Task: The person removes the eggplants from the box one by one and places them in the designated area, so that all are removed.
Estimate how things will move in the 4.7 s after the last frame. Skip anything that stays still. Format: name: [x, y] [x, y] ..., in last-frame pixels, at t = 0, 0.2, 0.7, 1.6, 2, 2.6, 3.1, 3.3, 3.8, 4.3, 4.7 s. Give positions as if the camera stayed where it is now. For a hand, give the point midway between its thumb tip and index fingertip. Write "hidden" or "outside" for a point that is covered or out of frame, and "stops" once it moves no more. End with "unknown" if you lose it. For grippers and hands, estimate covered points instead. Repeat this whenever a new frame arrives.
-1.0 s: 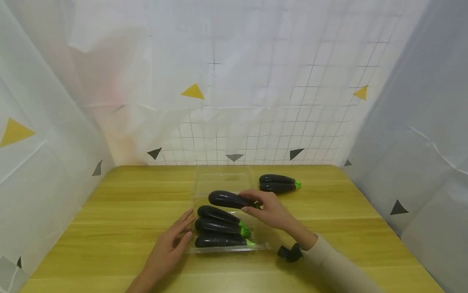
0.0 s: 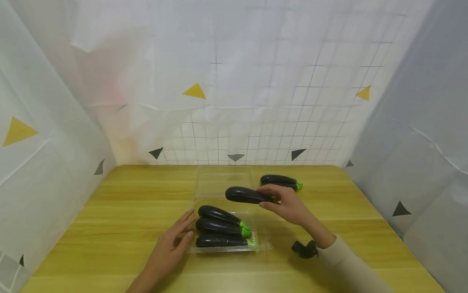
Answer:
dark purple eggplant: [246, 195] [249, 195] [257, 195] [269, 192] [273, 192] [278, 194] [280, 197] stops
right hand: [262, 199] [265, 198] [272, 198] [284, 195] [287, 195] [293, 196] stops

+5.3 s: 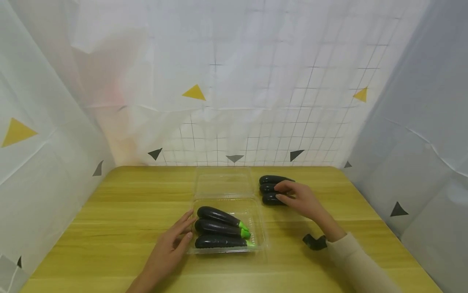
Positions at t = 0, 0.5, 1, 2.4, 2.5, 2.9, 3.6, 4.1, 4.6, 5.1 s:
dark purple eggplant: [219, 215] [219, 215] [219, 215] [219, 215] [219, 215] [219, 214] [219, 214] [219, 211] [221, 208] [224, 207]
right hand: [280, 193] [267, 200] [253, 204] [236, 219] [236, 219] [237, 219] [236, 217] [238, 214] [241, 211] [244, 209]

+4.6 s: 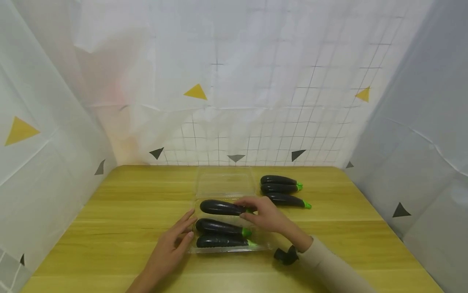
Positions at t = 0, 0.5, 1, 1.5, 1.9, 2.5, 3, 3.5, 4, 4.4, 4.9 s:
dark purple eggplant: [222, 208] [225, 206] [230, 205] [237, 204] [239, 204] [247, 203] [256, 203] [262, 203] [268, 203] [273, 202] [280, 200]
right hand: [242, 210] [245, 208] [251, 208] [258, 208] [262, 208] [268, 207] [277, 207] [283, 208] [289, 208] [294, 207] [300, 205]

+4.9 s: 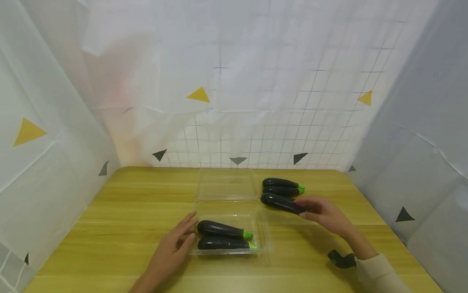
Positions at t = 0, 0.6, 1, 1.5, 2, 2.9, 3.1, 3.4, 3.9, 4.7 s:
dark purple eggplant: [282, 203] [285, 210] stops
right hand: [302, 208] [305, 213] [306, 216] [306, 216] [306, 214] [286, 205] [277, 204] [267, 205] [252, 209] [238, 217]

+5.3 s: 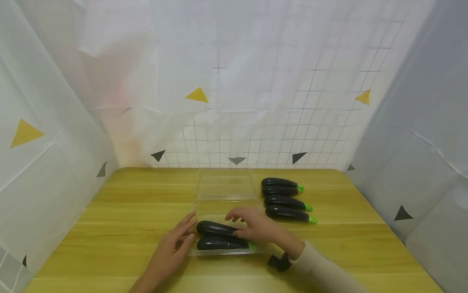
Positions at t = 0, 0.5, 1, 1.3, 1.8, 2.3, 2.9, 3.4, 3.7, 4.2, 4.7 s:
dark purple eggplant: [219, 229] [219, 227] [220, 226] [220, 225] [221, 222] [224, 217] [227, 216] [228, 214] [231, 212] [239, 211] [243, 211]
right hand: [235, 226] [234, 229] [234, 227] [235, 225] [236, 223] [239, 219] [241, 217] [242, 215] [246, 213] [255, 212] [260, 213]

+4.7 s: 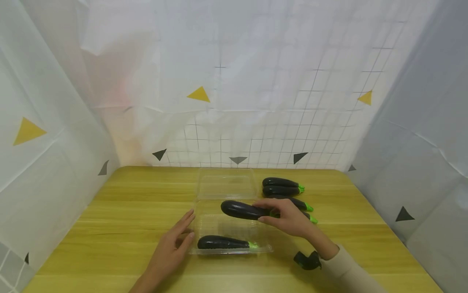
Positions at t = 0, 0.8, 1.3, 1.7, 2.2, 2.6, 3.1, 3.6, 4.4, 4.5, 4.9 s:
dark purple eggplant: [244, 211] [250, 211] [257, 212] [261, 213] [266, 212] [272, 212] [277, 212] [281, 212] [288, 216] [288, 217] [289, 222]
right hand: [261, 213] [267, 213] [273, 215] [278, 216] [282, 216] [288, 216] [291, 216] [297, 218] [303, 221] stops

